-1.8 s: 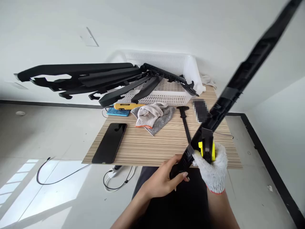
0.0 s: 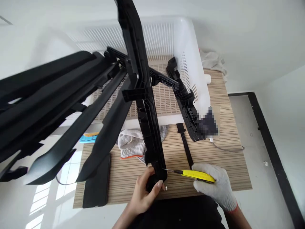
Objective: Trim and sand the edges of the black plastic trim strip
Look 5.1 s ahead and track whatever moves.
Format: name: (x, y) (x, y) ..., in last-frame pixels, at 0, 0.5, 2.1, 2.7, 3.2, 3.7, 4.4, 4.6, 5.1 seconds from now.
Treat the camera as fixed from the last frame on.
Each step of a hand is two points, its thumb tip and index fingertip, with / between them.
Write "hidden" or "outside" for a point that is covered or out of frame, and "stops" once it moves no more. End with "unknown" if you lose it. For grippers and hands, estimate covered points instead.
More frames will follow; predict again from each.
long black plastic trim strip: (144, 102) (126, 104) (132, 112) (150, 118) outside outside (239, 148) stops
yellow and black utility knife: (192, 174) (188, 164) hidden (174, 165) outside (280, 190) (265, 176) (262, 190) (262, 188)
left hand: (160, 179)/(160, 174) (161, 174)/(159, 170) (168, 180)/(157, 161) (167, 190)/(173, 184) (186, 147)/(203, 137) (224, 192)/(227, 163) (236, 195)/(230, 161) (235, 190)/(229, 173) (222, 175)/(233, 178)
right hand: (195, 178)/(191, 168) (189, 167)/(188, 158) unknown

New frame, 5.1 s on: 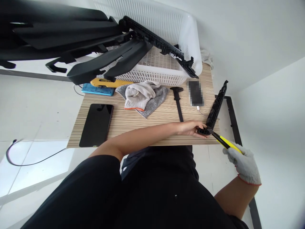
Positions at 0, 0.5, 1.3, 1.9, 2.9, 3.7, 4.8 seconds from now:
long black plastic trim strip: (217, 107) (213, 101) (208, 102) (205, 102) (203, 105) (199, 91) (198, 91)
yellow and black utility knife: (227, 143) (220, 131) (210, 114) (209, 115) (214, 115) (216, 130) (216, 126)
left hand: (203, 130)/(210, 130) (204, 132)/(209, 127) (195, 102)/(197, 95) (196, 115)/(197, 113) (196, 148)/(203, 140) (198, 121)/(197, 120) (189, 103)/(189, 102)

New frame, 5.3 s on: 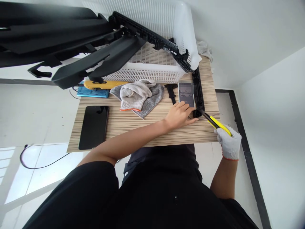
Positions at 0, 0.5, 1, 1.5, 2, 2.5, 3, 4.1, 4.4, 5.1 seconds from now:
left hand: (197, 119)/(193, 109) (198, 119)/(192, 111) (196, 119)/(192, 111) (195, 120)/(192, 111) (195, 119)/(192, 111) (195, 120)/(193, 111) (195, 120)/(192, 111) (191, 110)/(189, 99) (178, 97)/(179, 87) (196, 120)/(189, 110)

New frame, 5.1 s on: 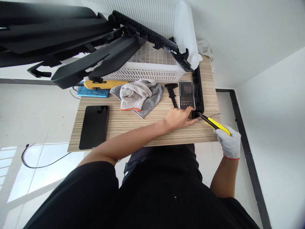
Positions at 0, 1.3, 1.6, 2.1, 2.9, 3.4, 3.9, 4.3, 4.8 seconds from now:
long black plastic trim strip: (198, 88) (198, 86) (198, 85) (199, 85) (199, 78) (199, 82) (199, 82) (199, 84) (198, 85)
yellow and black utility knife: (215, 125) (219, 117) (215, 116) (216, 118) (217, 117) (217, 115) (216, 111) stops
left hand: (196, 120)/(190, 109) (195, 122)/(192, 111) (197, 120)/(193, 112) (183, 99)/(184, 88) (200, 97)/(203, 83) (201, 98)/(202, 83) (199, 91)/(202, 71) (193, 87)/(200, 70) (195, 82)/(201, 70)
right hand: (215, 130)/(216, 126) (221, 122)/(221, 120) (217, 122)/(218, 119) (217, 123)/(217, 120) (219, 121)/(219, 120) (218, 120)/(218, 119) (217, 116)/(217, 115) stops

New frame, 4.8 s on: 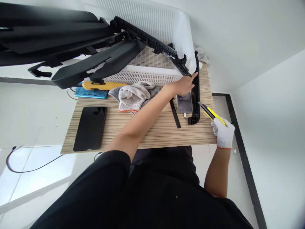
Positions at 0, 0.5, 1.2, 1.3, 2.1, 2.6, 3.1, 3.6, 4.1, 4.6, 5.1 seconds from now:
long black plastic trim strip: (196, 89) (196, 89) (197, 104) (197, 103) (196, 105) stops
yellow and black utility knife: (213, 114) (214, 115) (221, 127) (220, 129) (218, 132) (217, 129) (218, 128) (219, 124) (220, 127) (216, 132) (218, 135)
left hand: (193, 86)/(198, 74) (204, 129)/(203, 121) (200, 128)/(201, 123) (198, 128)/(200, 122) (198, 128)/(197, 113) (198, 127)/(196, 113) (199, 127)/(195, 114) (199, 124)/(199, 111) (184, 103)/(187, 94) (193, 122)/(198, 116) (194, 124)/(199, 117)
right hand: (214, 119)/(215, 118) (215, 119)/(215, 119) (223, 134)/(224, 134) (222, 137)/(222, 136) (220, 137)/(219, 138) (219, 136)/(218, 134) (220, 135)/(219, 134) (223, 130)/(223, 130) (222, 133)/(222, 132) (217, 137)/(217, 134) (220, 138)/(219, 138)

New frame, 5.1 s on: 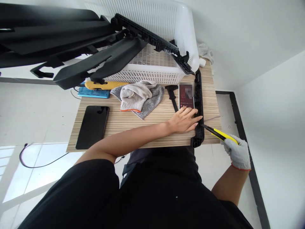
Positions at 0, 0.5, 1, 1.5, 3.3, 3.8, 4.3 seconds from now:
yellow and black utility knife: (221, 135) (220, 131) (220, 131) (212, 102) hidden (209, 102) (209, 102)
left hand: (196, 123)/(201, 116) (196, 122)/(199, 115) (195, 122)/(199, 115) (191, 135)/(195, 132) (181, 121)/(182, 109) (198, 148)/(202, 133) (198, 147)/(192, 137)
right hand: (224, 138)/(223, 138) (222, 136)/(222, 135) (222, 135)/(222, 134) (211, 109)/(216, 98) unknown

